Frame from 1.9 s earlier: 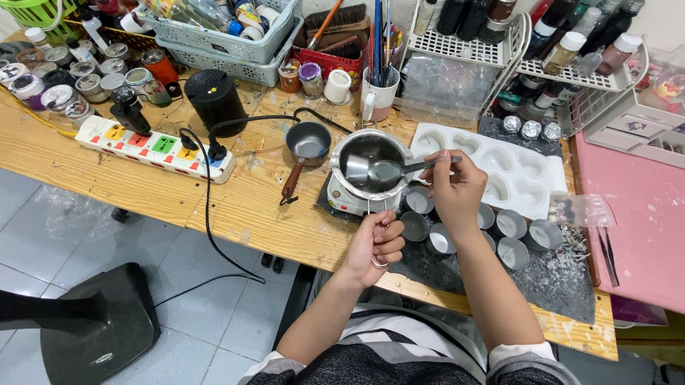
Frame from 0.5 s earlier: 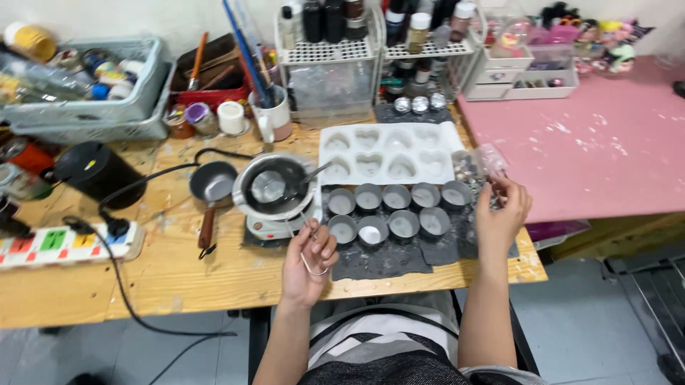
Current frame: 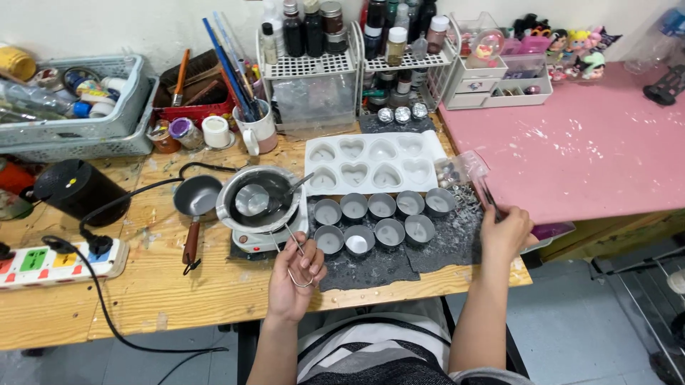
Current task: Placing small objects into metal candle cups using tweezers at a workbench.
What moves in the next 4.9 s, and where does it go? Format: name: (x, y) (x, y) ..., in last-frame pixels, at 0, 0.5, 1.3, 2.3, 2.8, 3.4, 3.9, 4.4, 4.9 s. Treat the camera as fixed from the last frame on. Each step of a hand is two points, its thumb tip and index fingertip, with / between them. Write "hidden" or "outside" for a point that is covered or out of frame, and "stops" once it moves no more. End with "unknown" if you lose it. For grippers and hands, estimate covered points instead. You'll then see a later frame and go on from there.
metal tweezers: (490, 200) (388, 218) (254, 202) (281, 218) (283, 217) stops
steel melting pot with wire handle: (259, 199) (251, 200) (243, 202) stops
metal candle cup: (252, 199) (252, 199) (247, 201) (269, 206) stops
right hand: (489, 212)/(499, 212) (394, 224)/(396, 213) (263, 203)/(249, 191) (305, 232)/(301, 230) (313, 229)/(297, 231) (314, 228)/(300, 229) (313, 228)/(299, 227) stops

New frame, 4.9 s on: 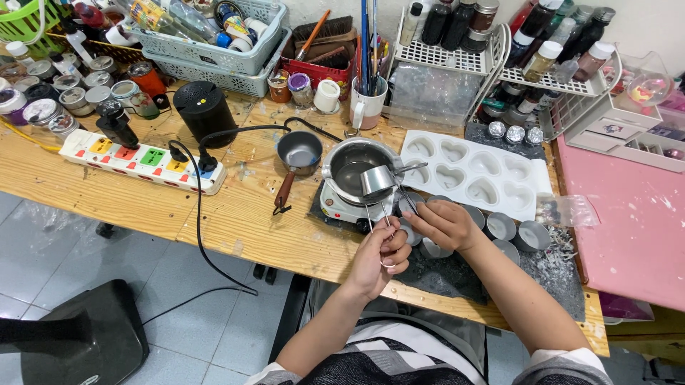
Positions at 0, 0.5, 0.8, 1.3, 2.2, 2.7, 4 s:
metal tweezers: (406, 198) (412, 192) (433, 155) (556, 197) (604, 266) (603, 263) (382, 165)
metal candle cup: (377, 180) (380, 176) (390, 149) (488, 177) (537, 272) stops
metal candle cup: (533, 235) (533, 235) (533, 235) (533, 235) (533, 235) (545, 238) (349, 178)
right hand: (410, 218)/(406, 210) (410, 212)/(408, 201) (428, 157)/(422, 143) (551, 194)/(550, 183) (595, 260)/(601, 252) (597, 256)/(599, 249) (374, 172)/(373, 157)

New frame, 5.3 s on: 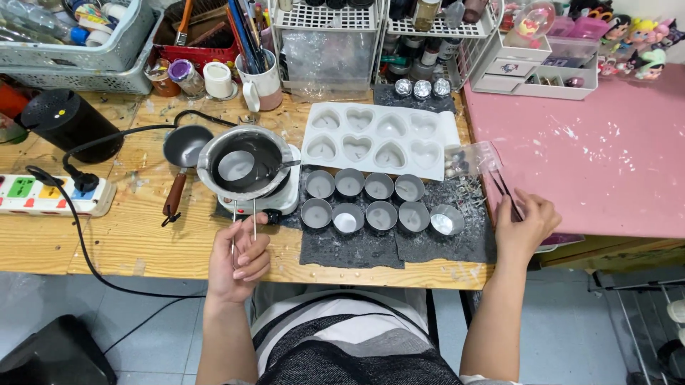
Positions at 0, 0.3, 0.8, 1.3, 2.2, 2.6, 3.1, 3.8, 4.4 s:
metal tweezers: (506, 195) (501, 191) (501, 191) (505, 196) (458, 215) (447, 189) (470, 162) (462, 141) (449, 206)
metal candle cup: (446, 220) (446, 220) (446, 220) (446, 220) (443, 221) (437, 190) stops
left hand: (238, 221)/(263, 221) (238, 226)/(262, 225) (241, 225)/(262, 224) (247, 227)/(265, 225) (263, 229)/(278, 229) stops
right hand: (505, 199)/(514, 194) (473, 212)/(481, 204) (463, 222)/(468, 213) (499, 211)/(515, 206) (455, 215)/(461, 209) (442, 189)/(443, 183) (473, 155)/(477, 161) (462, 137)/(467, 139) (447, 204)/(450, 192)

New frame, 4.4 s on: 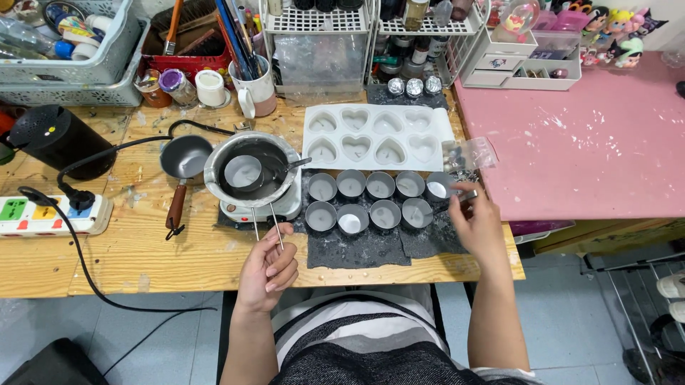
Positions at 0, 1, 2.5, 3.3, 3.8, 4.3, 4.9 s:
metal tweezers: (455, 201) (468, 206) (451, 206) (409, 208) (436, 209) (503, 205) (502, 174)
metal candle cup: (416, 214) (421, 217) hidden (444, 215) stops
metal candle cup: (384, 215) (384, 215) (414, 211) stops
left hand: (274, 235)/(289, 234) (271, 239)/(287, 238) (264, 227)/(273, 231) (262, 226)/(272, 232) (267, 222)/(275, 228) (267, 216)/(281, 219) (260, 237)/(290, 224)
right hand: (452, 200)/(455, 187) (464, 202)/(470, 193) (442, 200)/(450, 191) (404, 204)/(407, 194) (436, 203)/(440, 197) (502, 201)/(508, 199) (509, 190)/(519, 187)

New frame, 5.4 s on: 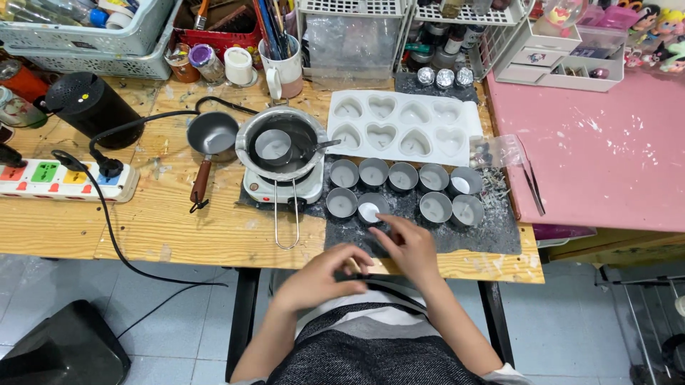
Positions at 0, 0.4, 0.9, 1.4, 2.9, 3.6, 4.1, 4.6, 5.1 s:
metal candle cup: (468, 211) (468, 211) (468, 211) (468, 211) (505, 224) (502, 224) (473, 217) stops
metal candle cup: (435, 207) (435, 207) (435, 207) (435, 207) (435, 207) (461, 214) (413, 213) stops
metal candle cup: (372, 209) (377, 208) (385, 204) (395, 202) (392, 213) stops
left hand: (366, 292)/(368, 264) (384, 255)/(363, 223) (385, 253)/(364, 224) (389, 247)/(369, 219) (392, 228)/(377, 198) (456, 235)/(458, 232) (416, 233)/(416, 230) (437, 228)/(430, 210) (417, 156)/(398, 128)
right hand: (374, 233)/(378, 217) (379, 225)/(380, 218) (392, 218)/(393, 215) (401, 217)/(402, 216) (494, 238)/(499, 236) (493, 240)/(499, 234) (465, 233)/(469, 227) (467, 212)/(477, 198) (394, 109)/(400, 91)

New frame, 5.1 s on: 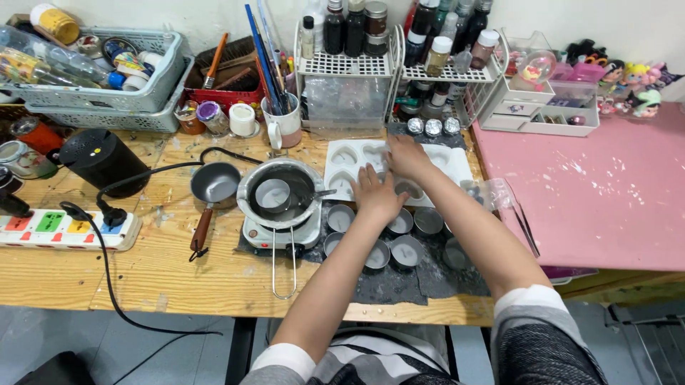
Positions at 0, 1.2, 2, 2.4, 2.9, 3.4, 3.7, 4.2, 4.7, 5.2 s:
thin translucent wax piece: hidden hidden (379, 143) (402, 169) (395, 212) (400, 211) (401, 211) (400, 207) (410, 197) (420, 190)
left hand: (407, 195)/(387, 168) (417, 193)/(394, 164) (416, 193)/(394, 165) (403, 186)/(401, 178) (396, 202)/(395, 194) (397, 205)/(396, 197) (395, 203)/(394, 195) (385, 197)/(385, 190) (378, 191)/(380, 184) (390, 199)/(387, 192)
right hand: (384, 151)/(388, 134) (386, 152)/(381, 133) (385, 130)/(387, 135) (415, 158)/(412, 160) (402, 209)/(402, 202) (412, 203)/(411, 201) (416, 202)/(416, 201) (422, 199)/(421, 198) (444, 191)/(445, 191) (465, 184)/(467, 184)

